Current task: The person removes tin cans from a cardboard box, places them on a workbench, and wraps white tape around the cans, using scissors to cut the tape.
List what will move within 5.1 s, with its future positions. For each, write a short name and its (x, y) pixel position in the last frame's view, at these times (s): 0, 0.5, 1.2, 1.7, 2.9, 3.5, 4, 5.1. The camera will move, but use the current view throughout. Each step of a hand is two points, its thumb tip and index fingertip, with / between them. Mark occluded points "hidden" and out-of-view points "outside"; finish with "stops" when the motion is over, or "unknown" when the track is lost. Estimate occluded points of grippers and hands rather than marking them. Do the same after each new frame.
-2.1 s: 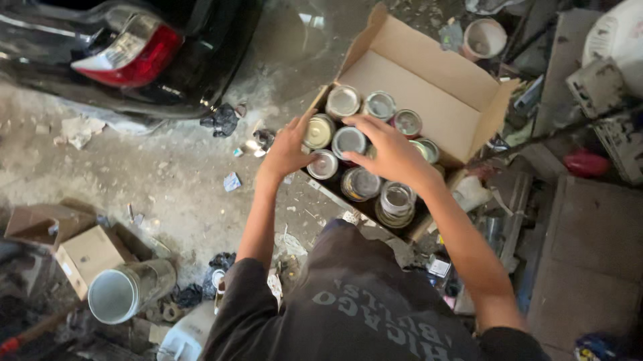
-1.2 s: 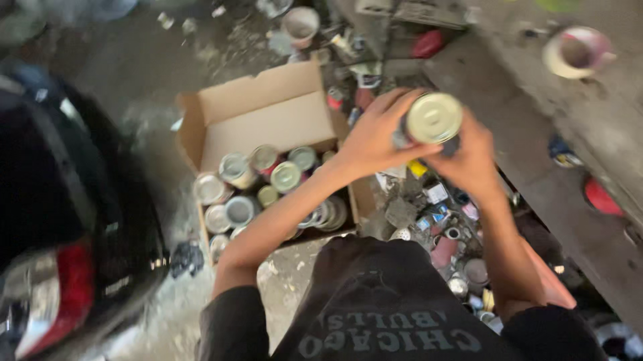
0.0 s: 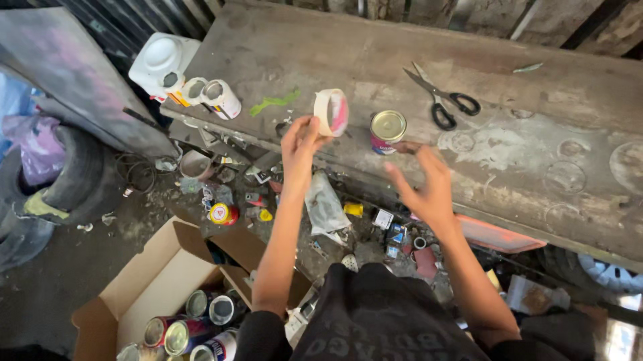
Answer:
blue and magenta tin can with gold lid: (387, 132) (387, 132) (387, 132) (387, 132) (387, 132) (387, 132) (413, 102) (412, 102)
roll of white tape: (331, 112) (462, 89) (468, 79) (456, 41) (448, 59) (450, 63) (447, 67) (446, 85)
left hand: (315, 121)/(319, 118) (398, 124)/(397, 112) (438, 89)/(442, 81) (430, 58)/(426, 57) (400, 83)/(401, 80) (400, 92)/(400, 88) (403, 97)/(405, 86) (418, 127)/(410, 90)
right hand: (388, 163)/(402, 142) (448, 135)/(454, 119) (476, 74)/(461, 89) (446, 81)/(457, 81) (441, 98)/(449, 92) (447, 110)/(454, 104) (447, 110)/(452, 104) (454, 125)/(462, 126)

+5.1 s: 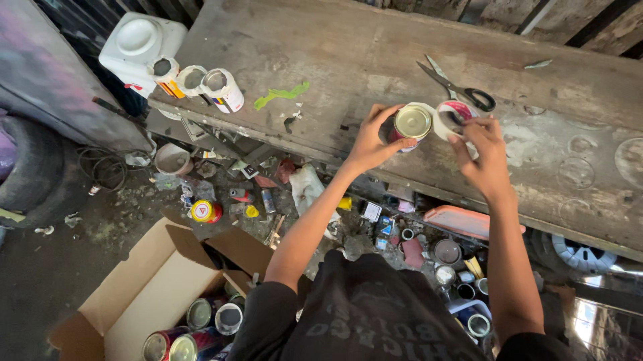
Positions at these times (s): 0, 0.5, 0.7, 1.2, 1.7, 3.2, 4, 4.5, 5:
blue and magenta tin can with gold lid: (411, 126) (410, 122) (411, 121) (414, 121) (413, 117) (408, 112) (416, 99) (419, 106) (424, 103)
roll of white tape: (454, 120) (444, 146) (442, 146) (453, 139) (437, 141) (422, 143) (416, 135) (406, 138) (400, 120)
left hand: (415, 143)/(402, 106) (416, 141)/(400, 104) (416, 141)/(400, 104) (418, 144)/(404, 105) (415, 144)/(402, 93) (411, 135)/(402, 94) (425, 123)/(398, 92) (428, 134)/(404, 100) (436, 133)/(414, 107)
right hand: (452, 140)/(460, 140) (439, 167)/(445, 167) (439, 167)/(444, 162) (434, 144)/(438, 143) (425, 144)/(434, 149) (410, 143)/(415, 150) (402, 148)/(409, 151) (388, 152)/(398, 153) (382, 134)/(392, 138)

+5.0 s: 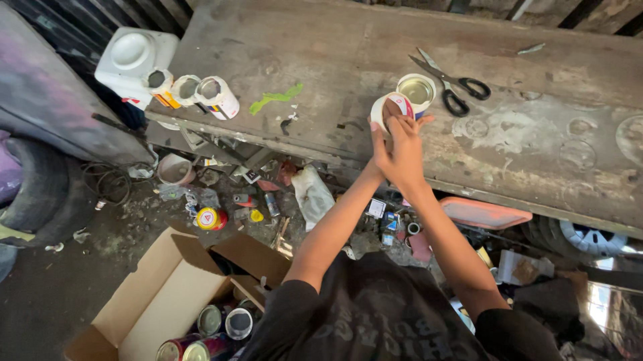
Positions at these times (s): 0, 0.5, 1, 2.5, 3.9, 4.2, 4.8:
roll of white tape: (392, 113) (387, 123) (392, 131) (388, 134) (387, 136) (387, 135) (378, 134)
black-handled scissors: (451, 82) (451, 82) (446, 83) (480, 92) (439, 95) stops
left hand: (429, 125)/(406, 101) (359, 119)/(376, 119) (378, 134)/(389, 131) (376, 136)/(386, 136) (378, 135)/(388, 135) (378, 135)/(388, 135) (362, 138)/(369, 138)
right hand: (375, 129)/(385, 132) (370, 139)/(378, 134) (457, 99)/(471, 81) (513, 105)/(511, 56) (474, 100)/(475, 85) (467, 89)/(472, 86) (469, 111)/(472, 74)

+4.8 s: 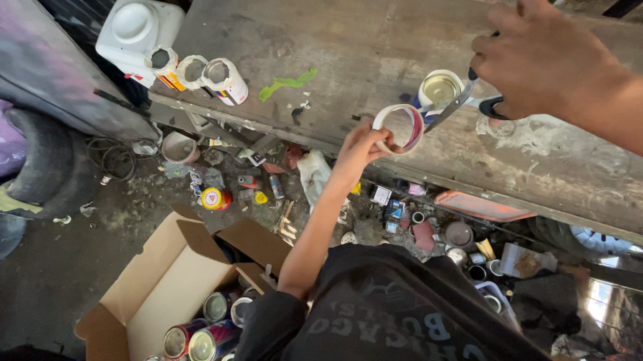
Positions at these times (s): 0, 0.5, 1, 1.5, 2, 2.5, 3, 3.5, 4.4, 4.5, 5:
blue and magenta tin can with gold lid: (439, 93) (439, 93) (439, 93) (439, 93) (439, 93) (433, 93) stops
roll of white tape: (398, 129) (383, 159) (510, 139) (520, 115) (501, 134) (506, 129) stops
black-handled scissors: (469, 95) (488, 68) (548, 80) (552, 88) stops
left hand: (380, 132)/(387, 132) (376, 146)/(379, 152) (513, 138)/(511, 128) (513, 108)/(497, 110) (480, 151)/(459, 149) (425, 110)/(410, 71) (425, 111)/(421, 78) (424, 109)/(428, 71) (426, 109)/(436, 67) (425, 108)/(436, 64) (413, 105)/(414, 87)
right hand: (503, 110)/(511, 69) (485, 96)/(497, 42) (539, 109)/(572, 99) (554, 115)/(568, 115) (499, 109)/(505, 104) (431, 122)/(444, 84) (428, 118)/(454, 75) (434, 116)/(449, 72) (429, 119)/(440, 73) (426, 117)/(439, 74) (432, 114)/(456, 82)

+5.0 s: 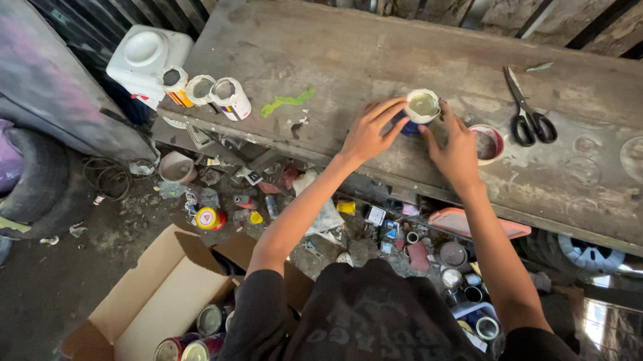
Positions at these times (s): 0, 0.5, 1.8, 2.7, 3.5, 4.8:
left hand: (404, 121)/(404, 104) (406, 108)/(404, 106) (416, 116)/(416, 111) (420, 122)/(414, 120) (408, 123)/(417, 111) (423, 91)/(415, 91)
right hand: (422, 129)/(442, 100) (432, 120)/(440, 115) (429, 123)/(429, 109) (427, 116)/(437, 105) (432, 123)/(430, 109) (444, 90)/(440, 92)

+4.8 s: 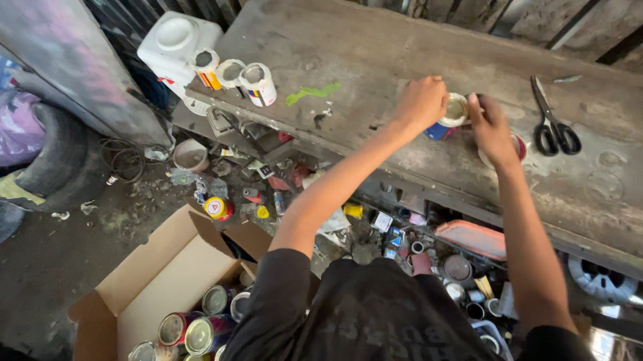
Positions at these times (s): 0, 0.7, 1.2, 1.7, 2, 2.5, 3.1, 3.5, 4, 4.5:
blue and magenta tin can with gold lid: (447, 115) (315, 106) (269, 89) (275, 100) (292, 94) hidden hidden hidden (300, 78) (300, 78)
small yellow and red tin can with silver lid: hidden outside outside outside outside outside (194, 323) (116, 328) (387, 138) (436, 127)
left hand: (446, 97)/(438, 97) (322, 126)/(300, 104) (284, 107)/(255, 87) (314, 197)/(292, 179) (316, 336)/(302, 309) outside (220, 313)/(180, 304) (165, 319)/(117, 307) (394, 158)/(377, 119) (433, 148)/(423, 109)
right hand: (469, 97)/(464, 100) (310, 122)/(322, 92) (266, 106)/(285, 85) (276, 117)/(282, 86) (295, 110)/(296, 80) (240, 292)/(235, 272) (190, 340)/(165, 322) (182, 326)/(154, 285) (380, 156)/(399, 125) (433, 157)/(460, 119)

